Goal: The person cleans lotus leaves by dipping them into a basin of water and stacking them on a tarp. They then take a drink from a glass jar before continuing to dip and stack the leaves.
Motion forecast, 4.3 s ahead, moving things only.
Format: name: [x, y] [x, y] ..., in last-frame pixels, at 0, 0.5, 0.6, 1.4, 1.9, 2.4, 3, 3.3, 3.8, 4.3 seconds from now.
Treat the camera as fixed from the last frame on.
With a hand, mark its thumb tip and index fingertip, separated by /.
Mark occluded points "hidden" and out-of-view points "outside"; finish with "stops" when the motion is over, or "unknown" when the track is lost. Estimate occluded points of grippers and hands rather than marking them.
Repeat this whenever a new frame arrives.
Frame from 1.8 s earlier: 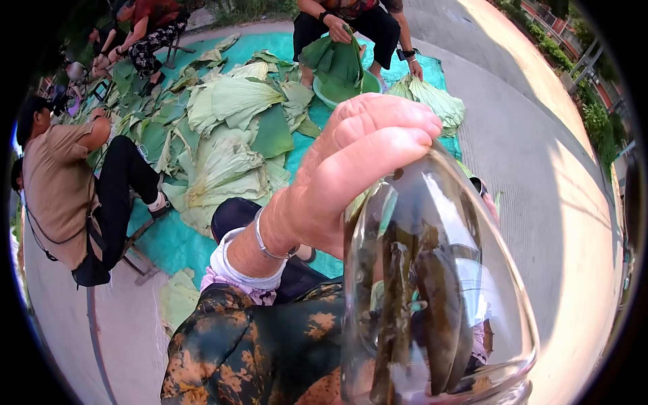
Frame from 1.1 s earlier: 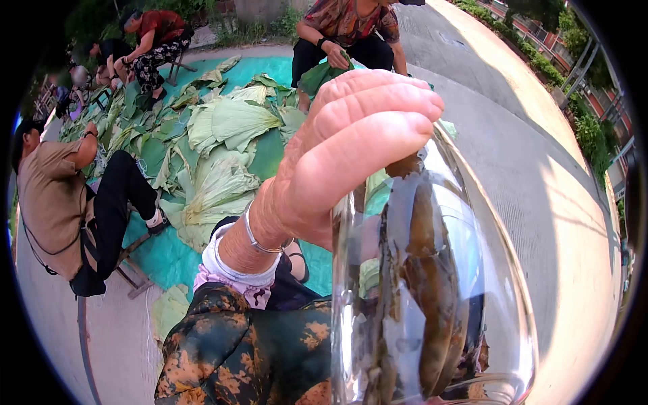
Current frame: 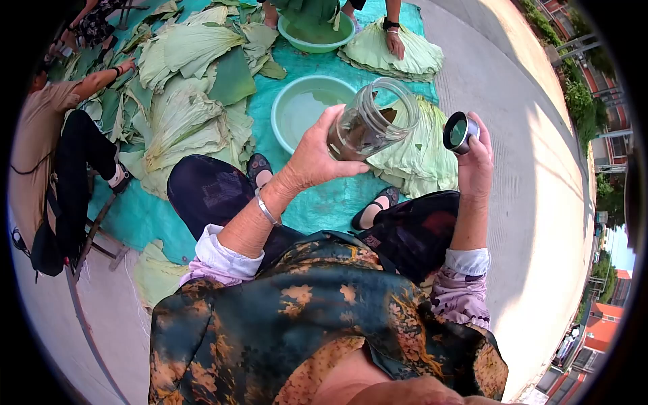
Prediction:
glass tea jar: [371, 122] [362, 143] [358, 142] [355, 149] [348, 156] [412, 184] [499, 169] [507, 194] [463, 247] [459, 249]
round metal jar lid: [460, 133] [397, 124] [391, 127] [392, 131] [347, 121] [424, 204] [503, 202] [507, 213] [468, 248] [466, 251]
left hand: [366, 170]/[350, 107] [352, 182]/[341, 126] [351, 181]/[341, 125] [358, 182]/[348, 126] [359, 180]/[347, 136] [391, 198]/[419, 159] [480, 159]/[520, 152] [437, 142]/[461, 113] [287, 109]/[283, 79] [294, 111]/[294, 85]
right hand: [474, 138]/[470, 114] [404, 149]/[395, 97] [400, 152]/[387, 100] [389, 164]/[381, 107] [440, 136]/[411, 133] [451, 167]/[404, 186] [523, 174]/[499, 163] [520, 200]/[512, 191] [474, 248]/[469, 239] [470, 252]/[462, 242]

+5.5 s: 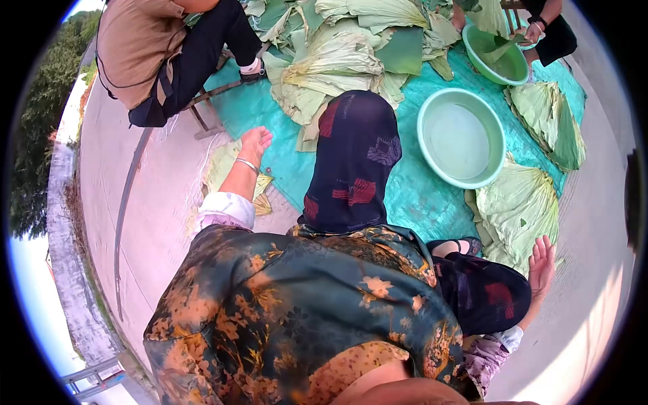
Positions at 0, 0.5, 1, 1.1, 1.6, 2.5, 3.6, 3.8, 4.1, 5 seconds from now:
pale green lotus leaf: [334, 59] [334, 59] [333, 55] [333, 53] [335, 33] [530, 139] [516, 180] [508, 180] [499, 182] [502, 192]
bunch of yellowish lotus leaves: [332, 79] [332, 79] [330, 76] [330, 74] [326, 56] [505, 143] [488, 137] [488, 144] [478, 160] [472, 158]
left hand: [262, 125]/[263, 125] [294, 92]/[295, 95] [298, 65]/[299, 72] [299, 62]/[301, 68] [307, 41]/[306, 36] [543, 121]/[544, 116] [514, 93]/[511, 85] [528, 120]/[525, 114] [535, 164]/[532, 145] [522, 157]/[526, 140]
right hand: [550, 247]/[543, 238] [517, 196]/[512, 189] [513, 178]/[509, 176] [511, 175]/[508, 173] [521, 180]/[517, 177] [527, 148]/[542, 143] [550, 148]/[548, 137] [545, 139]/[544, 135] [538, 136]/[538, 134] [560, 158]/[557, 150]

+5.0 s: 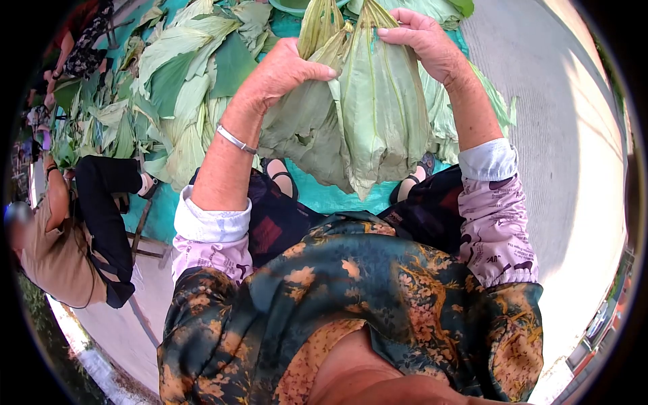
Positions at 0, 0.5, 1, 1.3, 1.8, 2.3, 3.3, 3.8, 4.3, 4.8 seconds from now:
pale green lotus leaf: [381, 106] [378, 105] [387, 112] [394, 113] [391, 103] [402, 103] [391, 99] [368, 92] [359, 74] [367, 92]
bunch of yellowish lotus leaves: [306, 116] [305, 109] [317, 125] [327, 136] [328, 131] [330, 124] [328, 134] [292, 131] [284, 121] [296, 150]
left hand: [337, 72]/[337, 52] [330, 59]/[327, 46] [328, 51]/[329, 45] [358, 63]/[360, 54] [354, 74]/[352, 58] [343, 54]/[328, 26] [371, 83]/[359, 81] [324, 67]/[323, 67] [311, 51]/[319, 46] [337, 65]/[337, 53]
right hand: [382, 30]/[376, 26] [395, 22]/[391, 15] [411, 16]/[400, 7] [401, 20]/[396, 16] [398, 18]/[394, 18] [363, 41]/[358, 38] [383, 16]/[381, 13] [387, 46]/[378, 36] [395, 33]/[386, 23] [394, 32]/[381, 24]

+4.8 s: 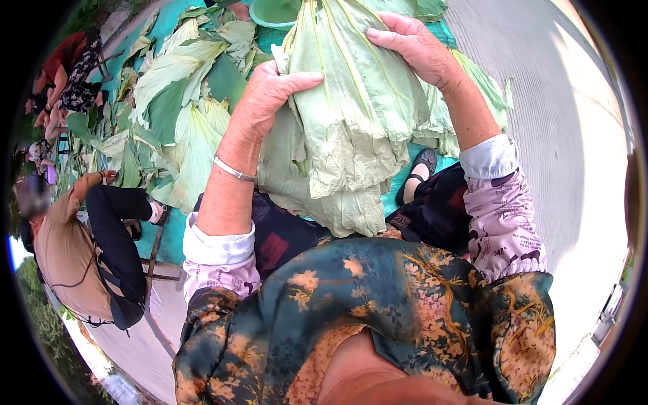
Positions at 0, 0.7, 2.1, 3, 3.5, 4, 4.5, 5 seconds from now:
pale green lotus leaf: [352, 96] [311, 83] [361, 82] [354, 96] [368, 76] [365, 68] [382, 74] [359, 77]
bunch of yellowish lotus leaves: [291, 162] [288, 164] [260, 141] [198, 130] [188, 110] [228, 94] [226, 97] [218, 96]
left hand: [319, 74]/[318, 62] [261, 54]/[246, 40] [246, 81]/[240, 80] [157, 74]/[151, 77] [153, 69]/[150, 73] [153, 51]/[150, 56] [161, 51]/[156, 53] [166, 51]/[160, 54]
right hand: [369, 34]/[357, 28] [369, 74]/[359, 67] [397, 32]/[396, 30] [364, 105]/[361, 100] [363, 114]/[359, 109] [367, 65]/[364, 66] [414, 70]/[413, 73] [387, 74]/[390, 74]

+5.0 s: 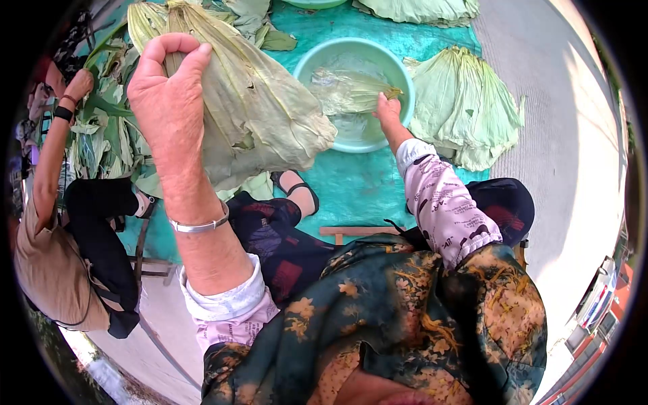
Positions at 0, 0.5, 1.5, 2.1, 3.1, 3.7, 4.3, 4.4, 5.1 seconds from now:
pale green lotus leaf: [352, 91] [370, 92] [375, 90] [387, 99] [374, 89] [363, 89] [365, 99] [366, 99] [375, 103]
bunch of yellowish lotus leaves: [251, 101] [238, 115] [215, 132] [212, 142] [237, 137] [286, 169] [286, 178] stops
left hand: [205, 43]/[198, 45] [208, 57]/[202, 56] [203, 48]/[197, 45] [188, 56]/[184, 52] [197, 65]/[212, 54] [306, 95]/[302, 87] [328, 107]/[324, 97] [328, 105]/[325, 100] [318, 92]/[317, 92]
right hand: [380, 92]/[382, 92] [398, 88]/[399, 88] [370, 90]/[374, 90] [411, 93]/[410, 94] [394, 71]/[396, 69] [379, 60]/[377, 56] [366, 56]/[360, 51] [368, 54]/[359, 48] [407, 71]/[396, 71]

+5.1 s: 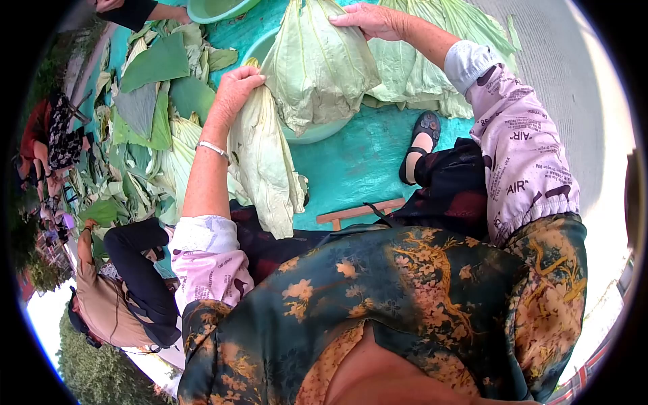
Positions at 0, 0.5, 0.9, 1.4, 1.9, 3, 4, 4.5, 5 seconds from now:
pale green lotus leaf: [319, 66] [401, 54] [409, 51] [412, 48] [422, 48] [425, 45] [389, 53] [395, 56] [387, 58]
bunch of yellowish lotus leaves: [265, 157] [348, 145] [367, 121] [363, 103] [370, 106] [372, 109] [355, 165] [367, 158] [367, 158]
left hand: [264, 78]/[263, 78] [351, 62]/[348, 63] [364, 44]/[358, 45] [411, 50]/[394, 46] [409, 50]/[393, 45] [407, 56]/[390, 49] [387, 135]/[384, 117] [392, 54]/[385, 56] [369, 57]/[362, 54]
right hand: [331, 24]/[327, 30] [412, 19]/[415, 19] [418, 17]/[425, 17] [417, 20]/[419, 14] [447, 76]/[447, 65] [435, 77]/[430, 71] [384, 62]/[393, 62] [400, 55]/[395, 58] [393, 66]/[394, 48]

